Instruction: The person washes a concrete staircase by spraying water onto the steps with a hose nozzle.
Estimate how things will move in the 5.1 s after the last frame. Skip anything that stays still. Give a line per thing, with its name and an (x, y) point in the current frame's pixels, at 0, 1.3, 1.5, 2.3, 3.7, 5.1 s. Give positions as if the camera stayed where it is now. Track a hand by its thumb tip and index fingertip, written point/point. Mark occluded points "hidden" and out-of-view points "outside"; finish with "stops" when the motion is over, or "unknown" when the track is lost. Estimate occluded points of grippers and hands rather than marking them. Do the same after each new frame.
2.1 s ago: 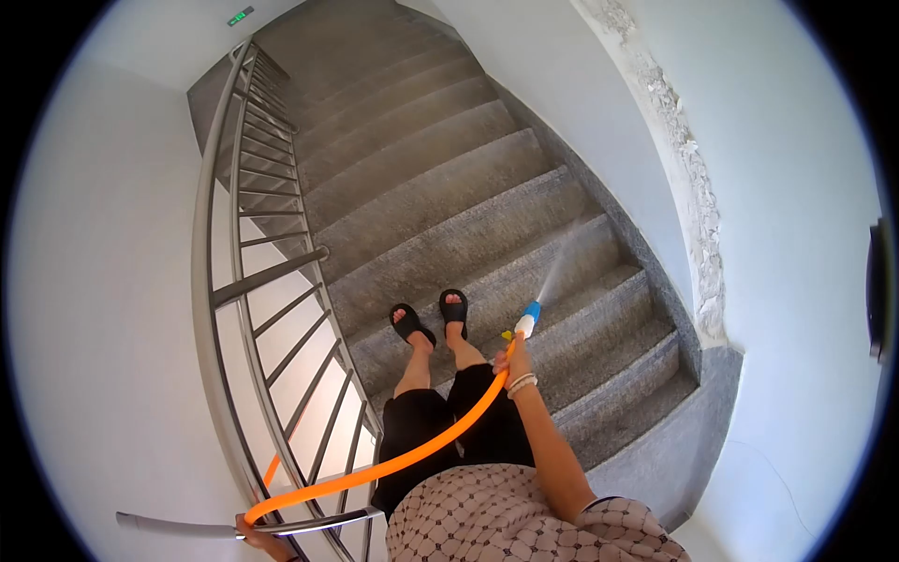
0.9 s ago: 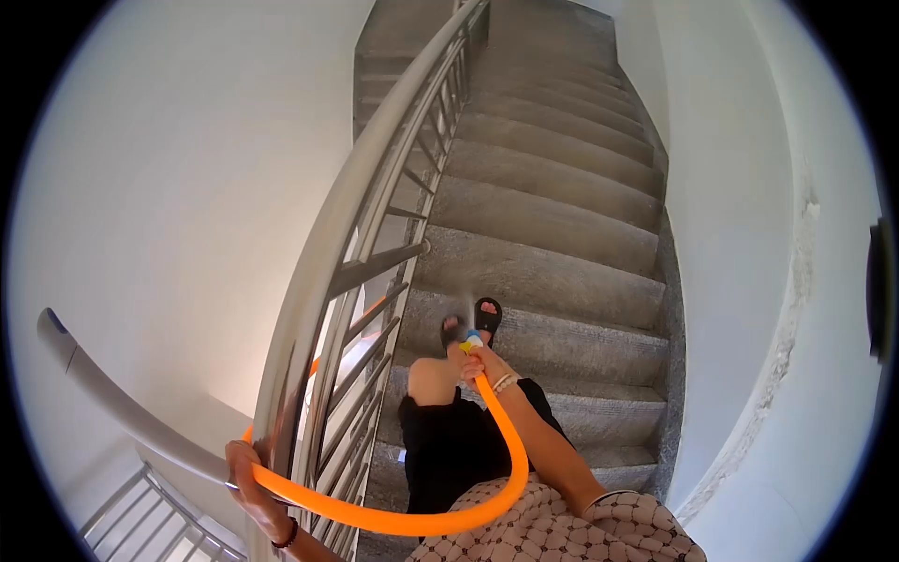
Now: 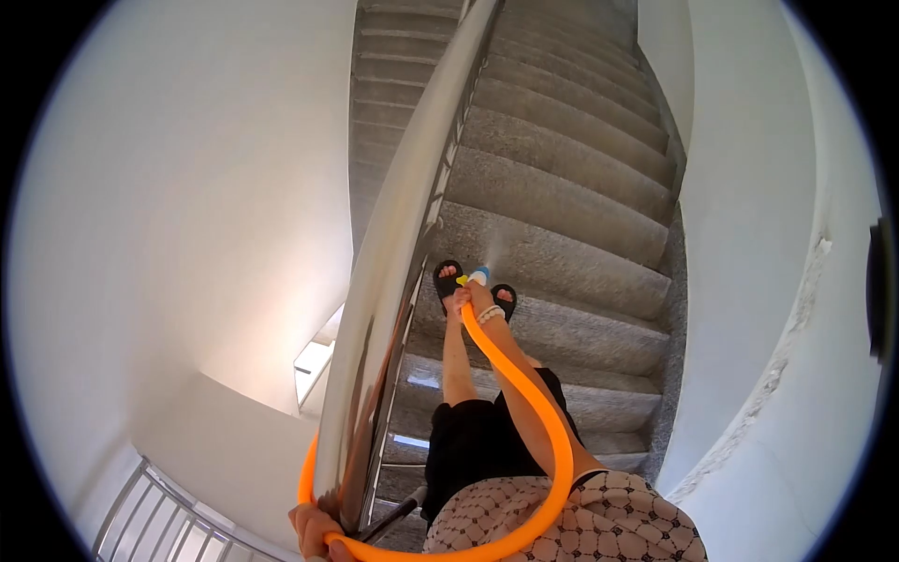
orange hose with blue and white spray nozzle: (478, 281) (572, 332) (559, 335) (642, 346) (657, 363) (663, 362)
floor squeegee with long white and metal handle: (372, 531) (359, 551) (350, 544) (323, 553) (374, 526) (384, 528)
left hand: (334, 531)/(340, 533) (339, 540)/(347, 538) (327, 530)/(337, 530) (342, 523)/(352, 525) (341, 509)/(354, 515) (349, 512)/(365, 519)
right hand: (463, 282)/(467, 289) (533, 321)/(529, 322) (519, 324)/(520, 331) (599, 336)/(601, 345) (632, 360)/(630, 366) (638, 366)/(636, 370)

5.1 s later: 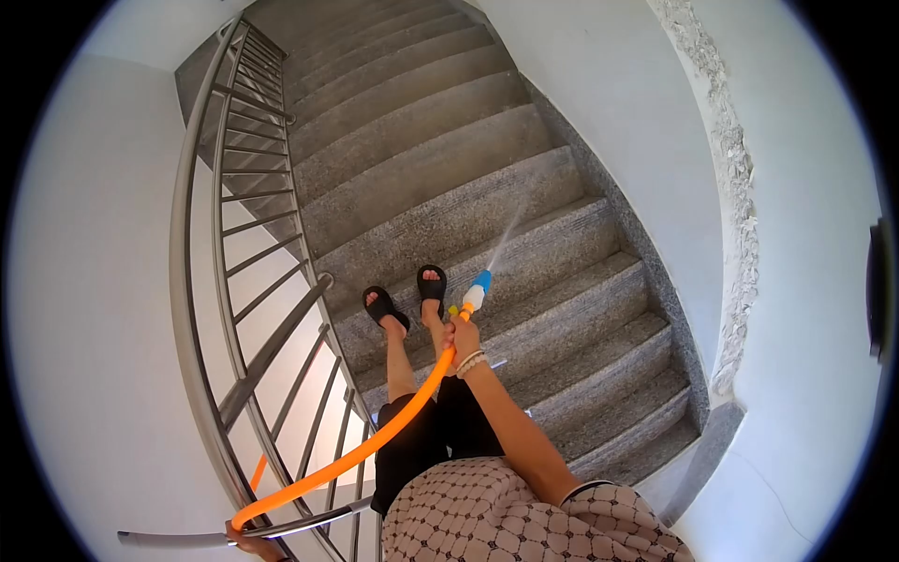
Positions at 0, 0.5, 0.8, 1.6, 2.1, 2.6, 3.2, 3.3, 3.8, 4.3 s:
orange hose with blue and white spray nozzle: (475, 295) (494, 307) (499, 323) (251, 520) outside outside (204, 508) (187, 494) (221, 393) (266, 457)
floor squeegee with long white and metal handle: (258, 534) (256, 533) (258, 534) (270, 545) (240, 542) (343, 550) (242, 539) (236, 535) (167, 432) (220, 510)
left hand: (225, 523)/(241, 528) (225, 522)/(239, 527) (226, 522)/(238, 526) (234, 535)/(238, 529) (240, 545)/(245, 539) (242, 543)/(248, 538) (237, 542)/(244, 535) (233, 537)/(240, 531) (161, 431)/(168, 430) (180, 488)/(189, 482)
right hand: (455, 316)/(455, 321) (470, 326)/(471, 329) (476, 342)/(478, 345) (280, 555)/(288, 548) outside outside (224, 397)/(232, 401) (224, 385)/(238, 393) (303, 332)/(321, 331) (370, 405)/(380, 409)

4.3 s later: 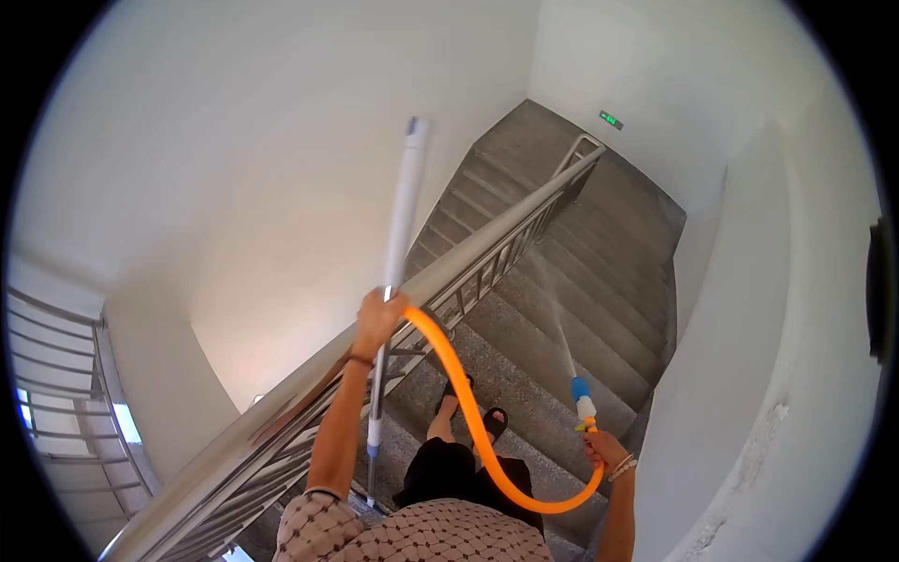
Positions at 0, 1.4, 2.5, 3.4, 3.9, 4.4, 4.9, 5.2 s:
orange hose with blue and white spray nozzle: (584, 406) (505, 351) (529, 266) (521, 250) (521, 254) (522, 252) (549, 221) (567, 206)
floor squeegee with long white and metal handle: (382, 344) (443, 299) (484, 213) (520, 242) (511, 239) (513, 245) (532, 224) (546, 194)
left hand: (404, 298)/(397, 303) (454, 263)/(447, 266) (497, 220)/(490, 226) (494, 209)/(490, 217) (492, 210)/(487, 218) (492, 213)/(486, 222) (526, 206)/(517, 215) (551, 199)/(546, 202)
right hand: (588, 438)/(589, 443) (492, 379)/(489, 383) (514, 305)/(517, 309) (500, 285)/(502, 287) stops

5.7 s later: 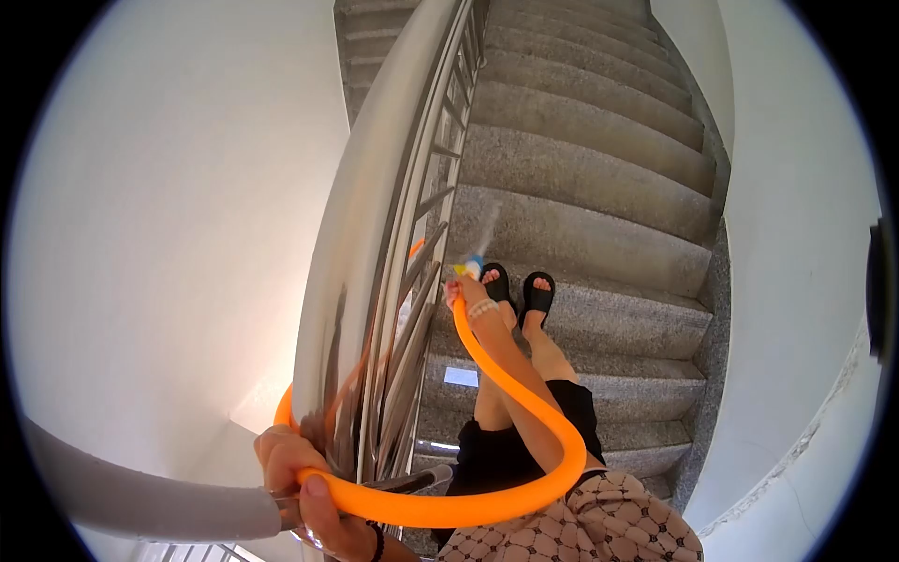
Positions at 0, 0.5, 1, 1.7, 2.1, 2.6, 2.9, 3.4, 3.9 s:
orange hose with blue and white spray nozzle: (472, 268) (466, 288) (516, 293) (526, 274) (545, 259) (503, 244) (504, 238) (473, 240) (490, 225)
floor squeegee with long white and metal handle: (295, 511) (376, 484) (430, 474) (512, 427) (459, 454) (445, 457) (434, 453) (423, 450) (436, 451)
left hand: (311, 475)/(322, 478) (320, 477)/(330, 481) (334, 479)/(353, 466) (371, 457)/(380, 428) (335, 485)/(353, 455) (309, 472)/(327, 446) (295, 468)/(314, 442) (286, 466)/(305, 440) (288, 462)/(307, 435)

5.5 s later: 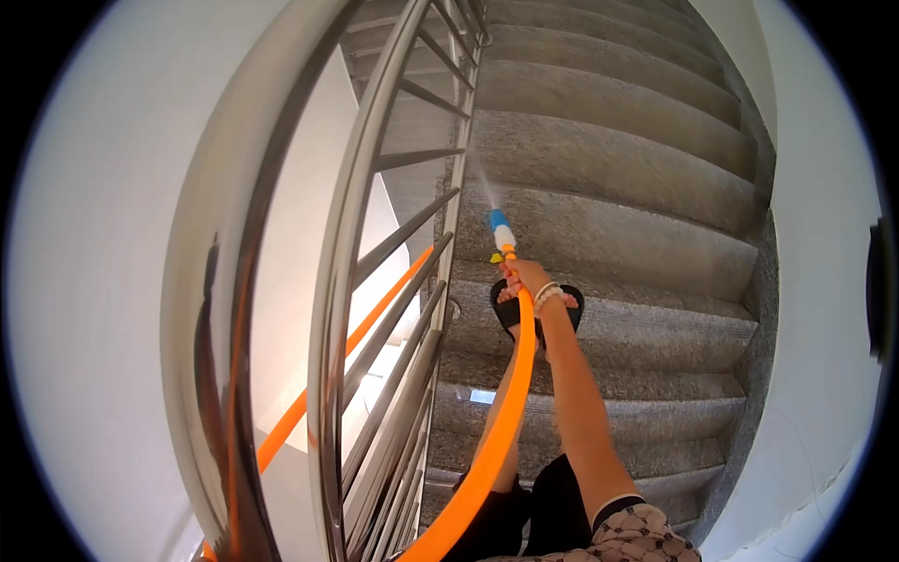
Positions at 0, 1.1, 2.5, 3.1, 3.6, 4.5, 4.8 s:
orange hose with blue and white spray nozzle: (504, 236) (442, 275) (443, 390) (521, 382) (456, 357) (501, 382) (569, 413)
floor squeegee with long white and metal handle: (396, 556) (318, 548) (231, 544) (224, 544) (267, 550) (231, 541) (235, 538)
left hand: outside (211, 549)/(226, 540) (217, 527)/(233, 528) (216, 527)/(231, 529) (219, 534)/(235, 534) (221, 527)/(235, 527) (215, 520)/(233, 522)

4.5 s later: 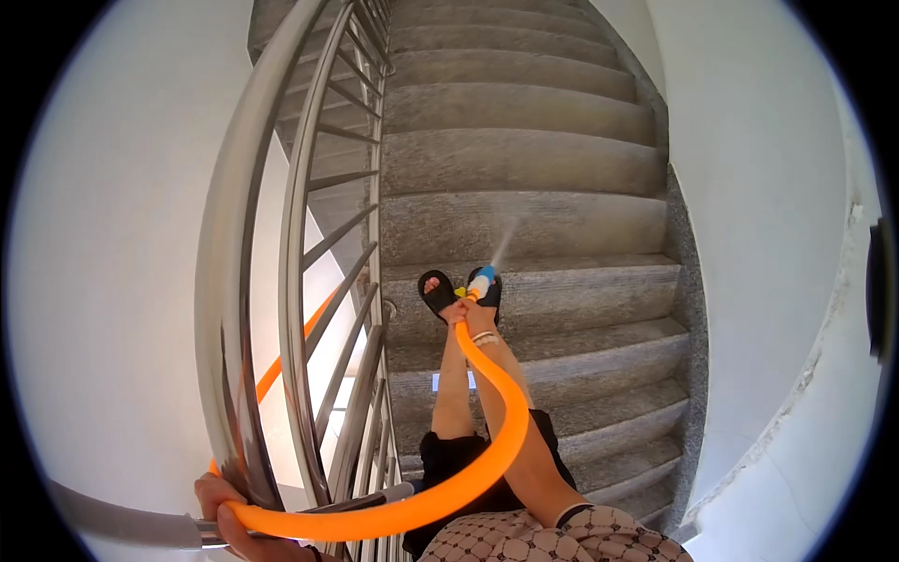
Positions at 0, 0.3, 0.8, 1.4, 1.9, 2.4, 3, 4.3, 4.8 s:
orange hose with blue and white spray nozzle: (479, 287) (543, 295) (615, 300) (630, 314) (652, 323) (622, 349) (666, 348) (663, 356) (666, 347)
floor squeegee with long white and metal handle: (239, 531) (241, 530) (283, 526) (281, 525) (292, 531) (291, 532) (295, 529) (302, 530) (305, 534)
left hand: (223, 508)/(240, 509) (212, 505)/(234, 508) (216, 500)/(233, 504) (210, 494)/(231, 498) (209, 500)/(236, 505) (215, 504)/(241, 509) stops
right hand: (462, 297)/(459, 301) (510, 298)/(506, 296) (570, 297)/(568, 306) (581, 305)/(579, 319) (603, 315)/(603, 326) (576, 336)/(577, 348) (619, 333)/(616, 344) (618, 348)/(618, 360) (619, 339)/(620, 351)

